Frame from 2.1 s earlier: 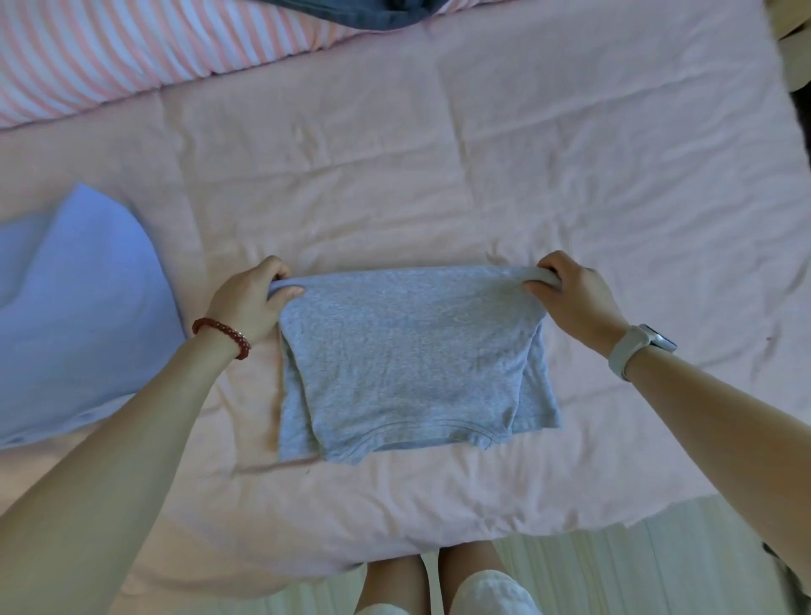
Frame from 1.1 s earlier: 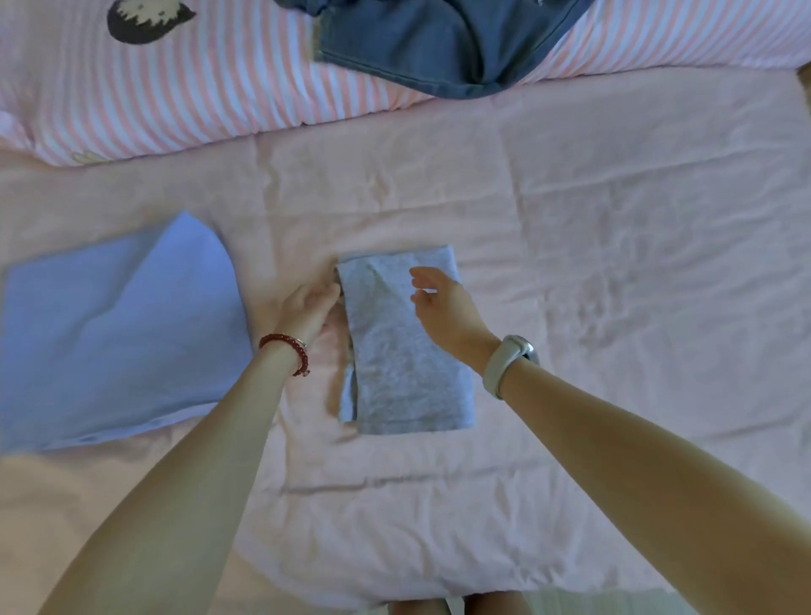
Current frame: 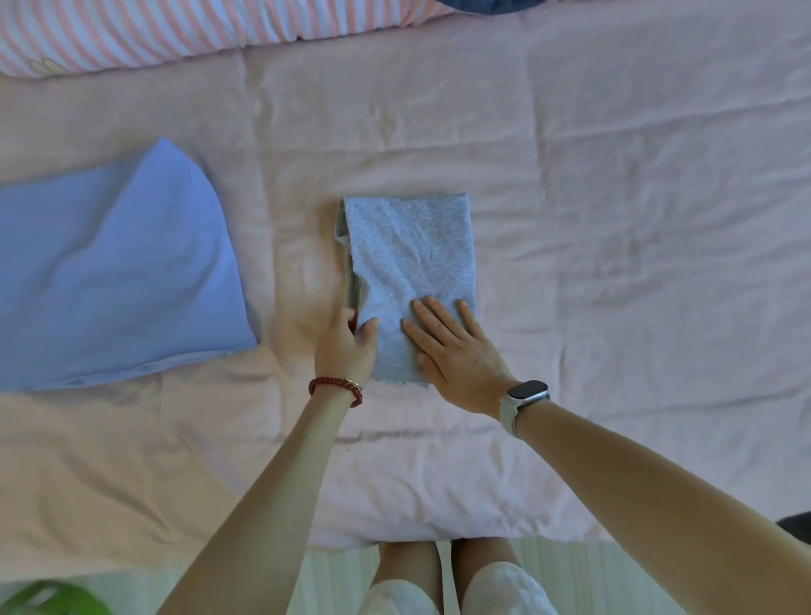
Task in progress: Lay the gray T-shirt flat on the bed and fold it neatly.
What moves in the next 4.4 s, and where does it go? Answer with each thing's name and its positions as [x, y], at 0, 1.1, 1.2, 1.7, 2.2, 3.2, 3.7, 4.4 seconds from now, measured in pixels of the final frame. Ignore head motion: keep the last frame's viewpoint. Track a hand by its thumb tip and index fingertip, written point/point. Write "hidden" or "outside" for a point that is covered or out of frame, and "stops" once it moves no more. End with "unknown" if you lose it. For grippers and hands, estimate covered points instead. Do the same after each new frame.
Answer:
gray T-shirt: [408, 287] [406, 292] [406, 294] [407, 302] [406, 298] [100, 264] [126, 272] [106, 271]
left hand: [370, 314]/[359, 326] [346, 289]/[331, 292] [357, 281]/[340, 284] [348, 330]/[345, 337] [326, 312]/[333, 319] outside [88, 302]/[73, 264] [355, 182]/[335, 127]
right hand: [421, 350]/[407, 319] [462, 333]/[456, 305] [468, 297]/[481, 263] [415, 235]/[432, 233] [472, 244]/[467, 259] [150, 235]/[157, 223] [162, 301]/[153, 265] [439, 71]/outside

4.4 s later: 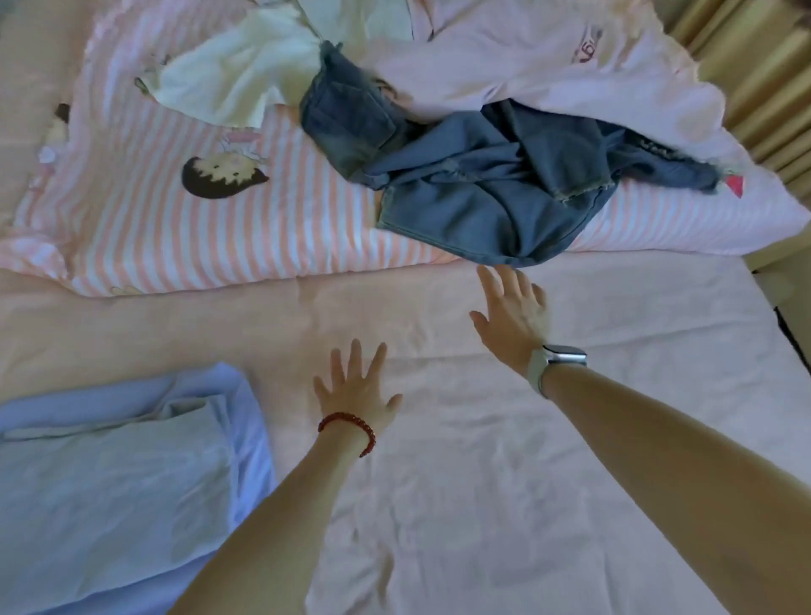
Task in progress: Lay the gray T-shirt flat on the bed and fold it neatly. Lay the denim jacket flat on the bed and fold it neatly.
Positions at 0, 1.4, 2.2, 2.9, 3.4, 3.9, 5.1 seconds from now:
frayed blue denim jacket: [488, 171] [520, 381] [503, 427] [553, 526] [545, 515] [592, 481] outside
left hand: [396, 389]/[379, 341] [395, 613]/[379, 562] outside [600, 600]/[587, 519] [526, 570]/[534, 505] [540, 555]/[549, 488] unknown
right hand: [473, 311]/[485, 264] outside [557, 569]/[561, 549] outside outside/[687, 603] outside/[604, 591] unknown

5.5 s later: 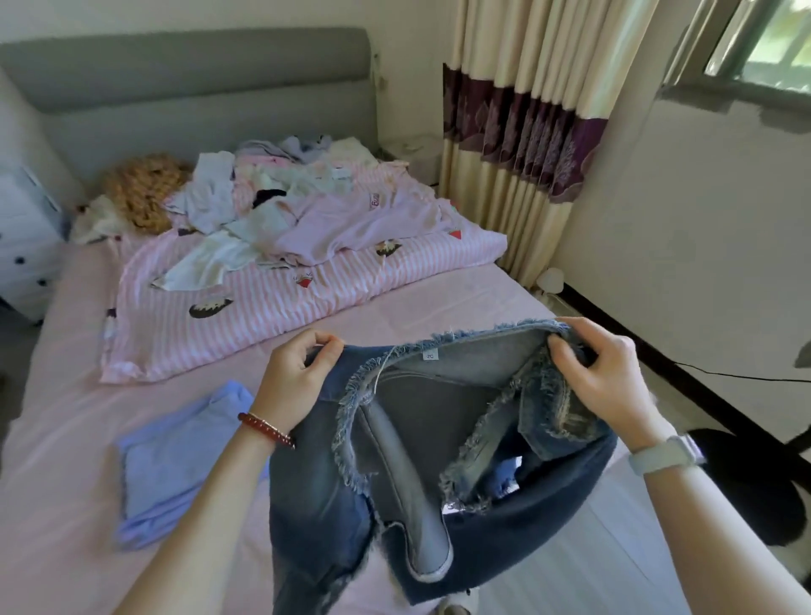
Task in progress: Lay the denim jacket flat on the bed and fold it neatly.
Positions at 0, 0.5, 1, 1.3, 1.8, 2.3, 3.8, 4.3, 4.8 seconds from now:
frayed blue denim jacket: [424, 437] [393, 352] [387, 374] [384, 378] [389, 347] [386, 368] [408, 345] [449, 334] [484, 308]
left hand: [339, 342]/[346, 348] [324, 283]/[321, 280] [346, 434]/[305, 435] [316, 425]/[312, 433] [374, 338]/[368, 338] [355, 424]/[346, 433] [437, 373]/[433, 361] [496, 346]/[500, 334] [522, 306]/[513, 313]
right hand: [550, 335]/[539, 324] [446, 252]/[448, 236] [432, 403]/[432, 391] [431, 391]/[438, 378] [433, 311]/[434, 318] [424, 404]/[427, 389] [522, 367]/[525, 370] [564, 363]/[578, 349] [606, 310]/[602, 316]

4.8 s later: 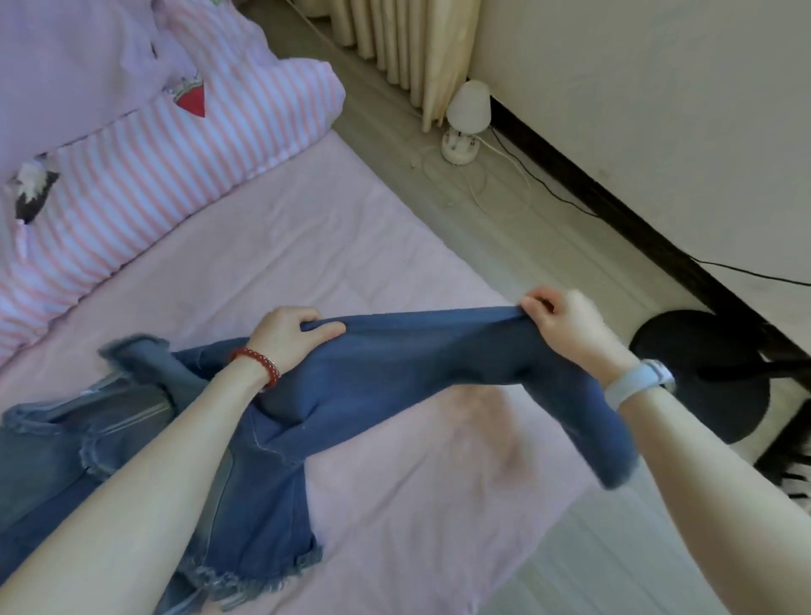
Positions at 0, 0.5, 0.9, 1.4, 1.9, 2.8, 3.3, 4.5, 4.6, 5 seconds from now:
frayed blue denim jacket: [177, 457] [172, 473] [140, 494] [135, 502] [92, 552] [150, 545] [167, 520] [128, 535] stops
left hand: [341, 322]/[324, 341] [283, 426]/[252, 406] [190, 496]/[142, 511] [191, 469]/[168, 460] [172, 592]/[182, 585] [228, 581]/[216, 565] [196, 441]/[186, 420] outside outside [77, 531]/[62, 501]
right hand: [528, 295]/[519, 304] [434, 414]/[427, 393] [285, 567]/[270, 534] [261, 574]/[247, 537] [266, 613]/[253, 572] [411, 548]/[417, 518] [258, 553]/[259, 511] [263, 601]/[236, 558] [251, 588]/[240, 543] [168, 457]/[163, 434]

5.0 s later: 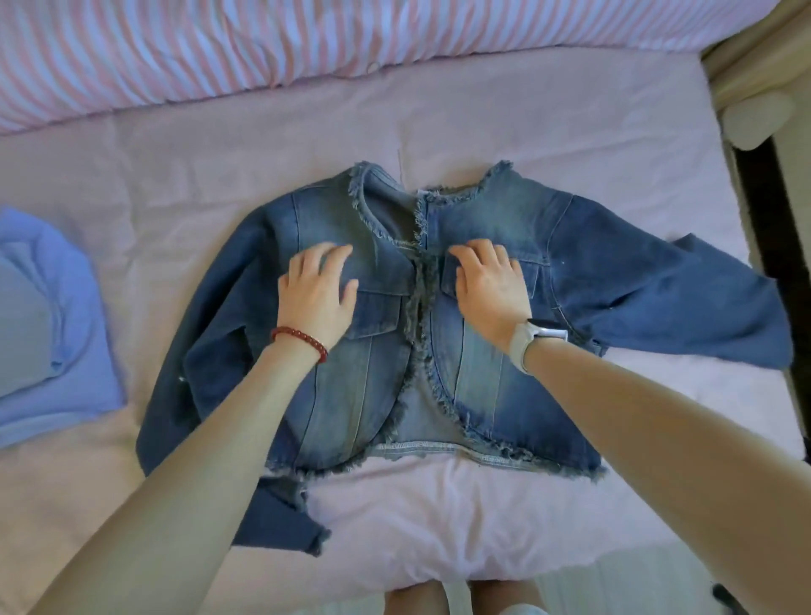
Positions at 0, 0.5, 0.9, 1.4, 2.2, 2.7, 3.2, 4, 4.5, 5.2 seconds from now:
frayed blue denim jacket: [418, 317] [427, 304] [425, 299] [425, 315] [379, 361] [422, 330] [440, 341] [437, 321] [445, 320] [474, 306]
left hand: [351, 281]/[344, 245] [378, 182]/[365, 177] [367, 177]/[337, 144] [197, 457]/[149, 437] [100, 444]/[85, 468] [254, 378]/[245, 386] [354, 374]/[372, 375] [353, 359]/[344, 306] [384, 322]/[391, 268] [431, 199]/[423, 187]
right hand: [463, 268]/[455, 244] [492, 168]/[501, 162] [448, 235]/[437, 188] [354, 395]/[346, 370] [250, 433]/[243, 456] [380, 465]/[374, 450] [379, 434]/[376, 438] [401, 454]/[411, 448] [572, 371]/[581, 379] [698, 271]/[708, 258]

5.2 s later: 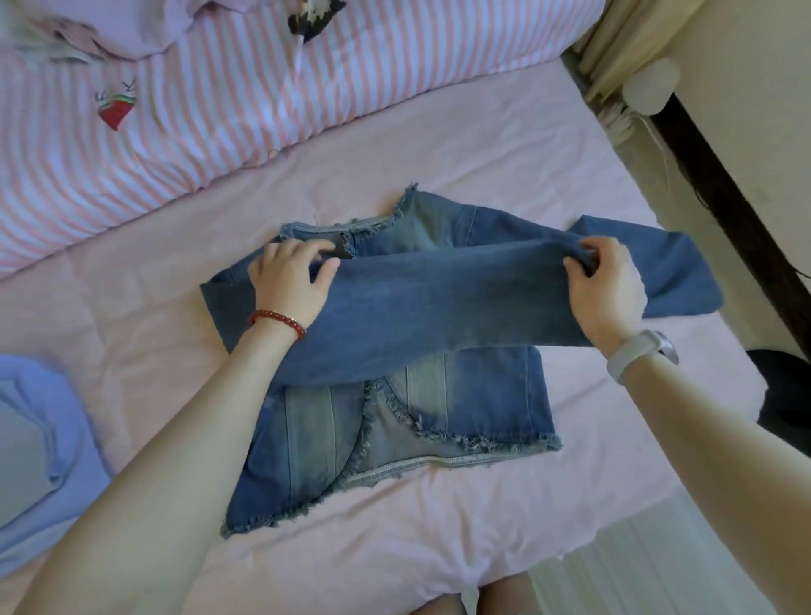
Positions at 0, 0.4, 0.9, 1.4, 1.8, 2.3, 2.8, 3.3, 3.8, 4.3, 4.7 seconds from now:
frayed blue denim jacket: [387, 336] [372, 341] [384, 338] [416, 314] [455, 291] [486, 291] [429, 337] [398, 341] [397, 340] [378, 342] [382, 340]
left hand: [331, 255]/[326, 246] [295, 375]/[274, 337] [351, 363]/[341, 330] [624, 308]/[620, 267] [623, 295]/[607, 256] [633, 239]/[624, 203] [281, 229]/[340, 235] [329, 334]/[297, 327] [334, 325]/[331, 325] [257, 313]/[221, 284] [339, 362]/[340, 362]
right hand: [573, 255]/[581, 240] [443, 345]/[441, 311] [572, 328]/[570, 305] [720, 306]/[717, 313] [743, 265]/[740, 268] outside [421, 333]/[400, 290] [465, 379]/[449, 350] [457, 379]/[448, 344] [465, 329]/[458, 302] [566, 351]/[541, 319]

